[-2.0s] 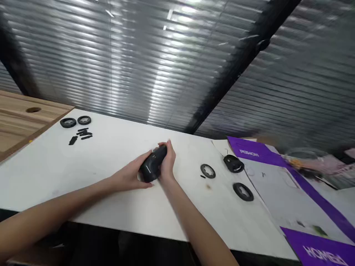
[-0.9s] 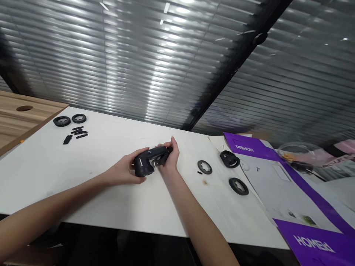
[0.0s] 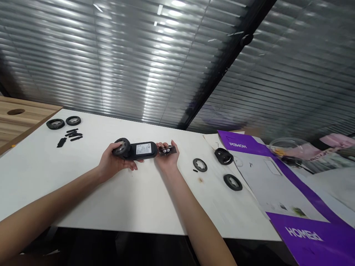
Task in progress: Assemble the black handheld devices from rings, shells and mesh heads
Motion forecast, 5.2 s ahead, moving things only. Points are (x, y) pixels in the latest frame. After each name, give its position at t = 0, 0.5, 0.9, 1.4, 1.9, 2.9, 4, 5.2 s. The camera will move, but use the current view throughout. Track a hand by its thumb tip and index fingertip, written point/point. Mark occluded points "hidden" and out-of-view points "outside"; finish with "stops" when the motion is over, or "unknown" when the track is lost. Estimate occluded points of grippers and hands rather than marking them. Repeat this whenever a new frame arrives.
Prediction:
black handheld device with mesh head: (135, 149) (134, 149) (136, 149) (138, 151) (134, 146) (134, 146) (131, 143) (126, 140)
dark curved cover shell: (167, 150) (160, 148) (160, 148) (159, 145) (159, 140) (156, 140) (155, 141) (162, 136)
left hand: (124, 142)/(136, 153) (123, 140)/(135, 151) (126, 142)/(136, 151) (130, 144)/(134, 151) (126, 141)/(133, 147) (126, 141)/(133, 147) (124, 140)/(129, 146) (114, 126)/(128, 141)
right hand: (171, 138)/(169, 149) (161, 136)/(162, 144) (160, 139)/(164, 142) (167, 132)/(167, 137) (159, 136)/(165, 133) (154, 139)/(162, 134) (151, 138)/(159, 137) (169, 130)/(168, 138)

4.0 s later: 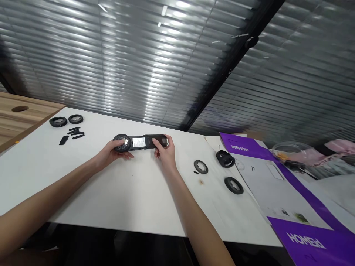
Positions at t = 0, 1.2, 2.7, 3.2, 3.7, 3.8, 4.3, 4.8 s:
dark curved cover shell: (156, 141) (163, 136) (140, 147) stops
left hand: (126, 140)/(130, 145) (116, 125)/(129, 141) (120, 129)/(134, 148) stops
right hand: (152, 138)/(160, 137) (171, 131)/(169, 138) (144, 152)/(144, 140) (144, 152)/(143, 140) (144, 152)/(143, 141) (144, 153)/(143, 141) (142, 153)/(140, 143) (142, 153)/(140, 143)

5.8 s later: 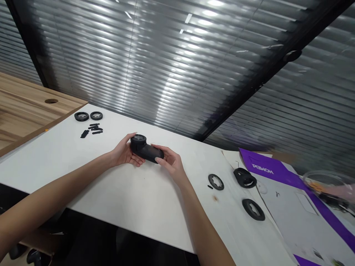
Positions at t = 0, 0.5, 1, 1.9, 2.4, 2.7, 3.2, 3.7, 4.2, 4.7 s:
black handheld device with mesh head: (145, 149) (146, 148) (148, 151) (148, 152) (149, 151) (150, 151) (149, 151) (149, 155) stops
left hand: (138, 132)/(146, 154) (139, 136)/(146, 151) (148, 156)/(150, 150) (150, 158)/(151, 150) (147, 162)/(148, 145) (147, 167)/(150, 143) (148, 167)/(149, 140) (145, 166)/(152, 150) (148, 162)/(151, 152) (147, 162)/(150, 152)
right hand: (155, 158)/(153, 147) (163, 147)/(151, 151) (160, 151)/(158, 154) (158, 154)/(159, 155) (153, 156)/(156, 151) (154, 152)/(156, 149) (155, 151)/(157, 149) (155, 154)/(152, 152) (154, 156)/(154, 154) (153, 156)/(155, 155)

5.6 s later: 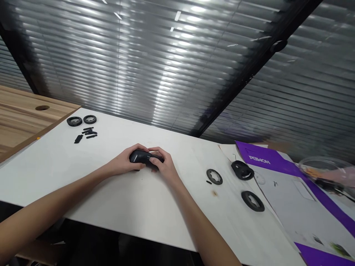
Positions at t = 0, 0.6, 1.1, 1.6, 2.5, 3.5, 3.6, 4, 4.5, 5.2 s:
black handheld device with mesh head: (145, 157) (145, 158) (144, 158) (144, 157) (142, 159) (142, 159) (142, 159) (141, 159) (141, 171) (148, 161)
left hand: (143, 165)/(147, 153) (144, 165)/(147, 154) (143, 166)/(146, 154) (145, 155)/(146, 153) (146, 157)/(144, 154) (140, 144)/(145, 154) (139, 144)/(144, 154) (141, 144)/(144, 154) (144, 148)/(145, 152) (147, 179)/(154, 152)
right hand: (149, 158)/(147, 152) (148, 158)/(152, 158) (149, 158)/(152, 157) (147, 157)/(148, 155) (150, 150)/(151, 159) (143, 157)/(141, 154) (143, 156)/(141, 154) (145, 153)/(143, 153) (148, 149)/(147, 151) (159, 144)/(156, 150)

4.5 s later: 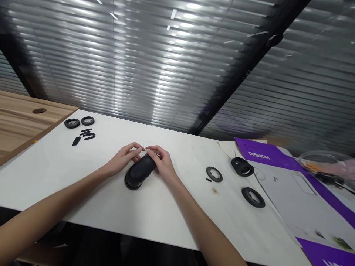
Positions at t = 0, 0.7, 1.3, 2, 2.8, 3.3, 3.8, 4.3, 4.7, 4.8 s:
black handheld device with mesh head: (140, 171) (147, 161) (148, 158) (150, 160) (151, 155) stops
left hand: (142, 148)/(143, 152) (146, 179)/(153, 152) (145, 174)/(150, 150) (147, 173)/(149, 149) (143, 170)/(145, 147) stops
right hand: (147, 149)/(146, 151) (157, 144)/(154, 149) (159, 142)/(156, 149) (165, 139)/(159, 147) (173, 137)/(160, 148) (168, 140)/(157, 149) (167, 140)/(156, 149) (167, 142)/(159, 146) stops

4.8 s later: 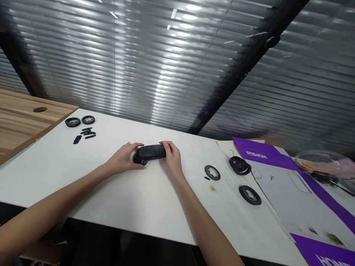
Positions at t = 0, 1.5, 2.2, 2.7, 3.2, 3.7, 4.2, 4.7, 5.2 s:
black handheld device with mesh head: (149, 153) (149, 154) (145, 143) (143, 146) (144, 148) (144, 148) (144, 148) stops
dark curved cover shell: hidden hidden (154, 143) (152, 146) (154, 150) stops
left hand: (144, 167)/(144, 147) (137, 155)/(146, 151) (132, 133)/(137, 140) (134, 134)/(137, 142) (135, 138)/(141, 139) (135, 137)/(141, 139) (134, 136)/(140, 139) (133, 146)/(140, 139) (132, 148)/(139, 141)
right hand: (165, 141)/(160, 145) (161, 140)/(160, 151) (154, 146)/(156, 141) (149, 147)/(151, 142) (145, 150)/(153, 155) (146, 149)/(153, 156) (148, 148)/(151, 154) (145, 149)/(149, 154) (144, 150)/(148, 155)

